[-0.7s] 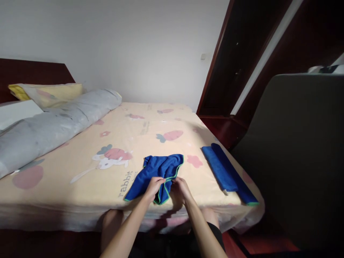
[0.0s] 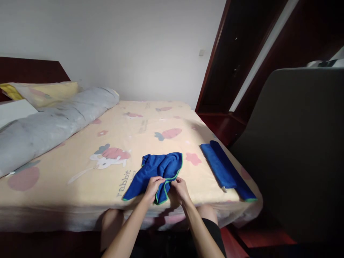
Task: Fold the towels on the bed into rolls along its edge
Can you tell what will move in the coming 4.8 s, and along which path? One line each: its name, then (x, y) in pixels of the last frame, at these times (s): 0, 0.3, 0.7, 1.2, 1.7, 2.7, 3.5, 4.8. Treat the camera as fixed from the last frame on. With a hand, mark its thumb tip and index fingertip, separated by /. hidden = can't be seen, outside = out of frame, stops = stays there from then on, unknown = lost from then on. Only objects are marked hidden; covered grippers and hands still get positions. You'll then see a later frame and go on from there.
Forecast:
blue towel with green trim: (156, 172) (158, 176) (155, 183) (155, 182) (155, 180) (157, 172) stops
left hand: (166, 179)/(166, 182) (153, 171)/(153, 172) (107, 173)/(107, 175) (112, 178)/(109, 176) (121, 180)/(120, 173) (121, 145)/(121, 147) (124, 143)/(123, 143) (100, 183)/(98, 191)

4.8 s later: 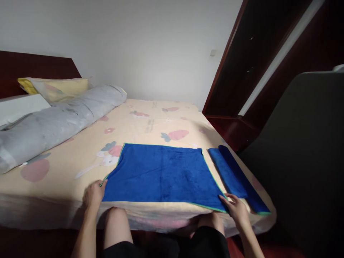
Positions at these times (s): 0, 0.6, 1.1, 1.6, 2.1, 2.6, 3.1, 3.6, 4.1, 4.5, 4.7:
left hand: (106, 181)/(103, 188) (101, 184)/(97, 186) (122, 179)/(120, 169) (122, 179)/(119, 170) (122, 179)/(120, 170) (158, 178)/(160, 168) (116, 186)/(114, 177) (150, 162)/(149, 155) (151, 156)/(151, 149) (131, 154)/(129, 150) (125, 155)/(122, 151)
right hand: (220, 194)/(224, 197) (224, 193)/(225, 191) (192, 159)/(195, 157) (188, 150)/(192, 147) (161, 155)/(163, 150) (160, 193)/(161, 180) (208, 197)/(210, 185) (172, 163)/(173, 156) (167, 158)/(167, 151) (189, 156)/(192, 151) (194, 156)/(200, 152)

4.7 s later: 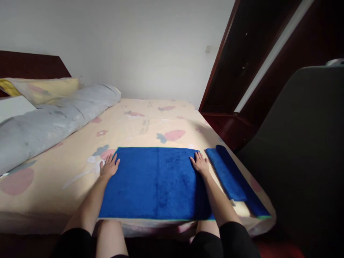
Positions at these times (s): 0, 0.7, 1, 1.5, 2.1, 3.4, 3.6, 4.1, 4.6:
blue towel with green trim: (157, 180) (157, 180) (157, 180) (156, 182) (157, 182) (157, 182) (159, 182) (152, 181) (148, 161)
left hand: (118, 160)/(115, 155) (161, 162)/(160, 155) (156, 171)/(156, 163) (156, 171)/(156, 162) (156, 171)/(156, 162) (161, 150)/(160, 148) (161, 148)/(160, 148) (138, 124)/(136, 127) (100, 131)/(101, 129)
right hand: (191, 158)/(197, 153) (171, 176)/(170, 168) (197, 150)/(196, 148) (195, 150)/(196, 150) (184, 153)/(184, 147) unknown

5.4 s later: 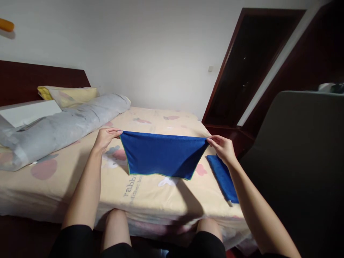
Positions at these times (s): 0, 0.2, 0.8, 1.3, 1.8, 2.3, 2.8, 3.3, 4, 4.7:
blue towel with green trim: (162, 155) (161, 155) (164, 134) (164, 168) (163, 174) stops
left hand: (124, 133)/(121, 131) (124, 132)/(122, 131) (132, 120)/(131, 121) (133, 177)/(129, 179) (124, 186)/(121, 182) (154, 186)/(152, 175) (157, 178)/(157, 168) (142, 175)/(141, 167) (145, 160)/(143, 155) (143, 160)/(141, 154)
right hand: (206, 139)/(207, 140) (203, 138)/(205, 140) (199, 123)/(201, 126) (200, 184)/(200, 188) (203, 192)/(205, 191) (170, 187)/(173, 177) (170, 179)/(171, 170) (184, 178)/(188, 170) (181, 163)/(186, 158) (181, 163)/(185, 158)

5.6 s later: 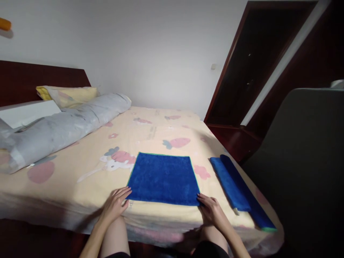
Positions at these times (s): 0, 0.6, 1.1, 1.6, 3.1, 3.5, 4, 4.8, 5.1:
blue towel with green trim: (163, 178) (164, 173) (164, 170) (164, 170) (164, 170) (164, 170) (164, 164) stops
left hand: (126, 199)/(133, 191) (127, 181)/(130, 181) (143, 185)/(146, 177) (136, 191)/(140, 180) (159, 183)/(161, 172) (132, 180)/(138, 172) (134, 166)/(134, 165) (146, 171)/(148, 162) (136, 169)/(141, 163)
right hand: (201, 205)/(195, 199) (200, 188)/(198, 189) (185, 190)/(181, 181) (190, 197)/(187, 186) (165, 184)/(163, 173) (194, 185)/(190, 176) (194, 170)/(191, 168) (178, 174)/(177, 165) (193, 174)/(187, 167)

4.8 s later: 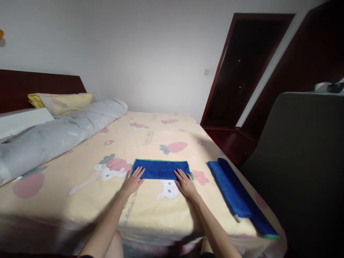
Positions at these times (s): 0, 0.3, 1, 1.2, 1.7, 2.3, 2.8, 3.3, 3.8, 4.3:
blue towel with green trim: (161, 170) (161, 170) (160, 177) (161, 176) (161, 175) (160, 171) (159, 167) (159, 167) (168, 168) (216, 162)
left hand: (143, 179)/(145, 169) (132, 177)/(138, 171) (128, 178)/(130, 176) (130, 175)/(131, 170) (149, 183)/(152, 173) (133, 171)/(135, 169) (148, 169)/(152, 160) (137, 172)/(139, 164) (118, 193)/(117, 185) (117, 194)/(116, 186)
right hand: (177, 180)/(175, 171) (192, 180)/(185, 173) (192, 177)/(190, 177) (191, 176)/(190, 173) (173, 182)/(171, 173) (189, 172)/(187, 169) (170, 169)/(166, 160) (183, 171)/(181, 164) (194, 162)/(190, 157) (229, 139)/(230, 134)

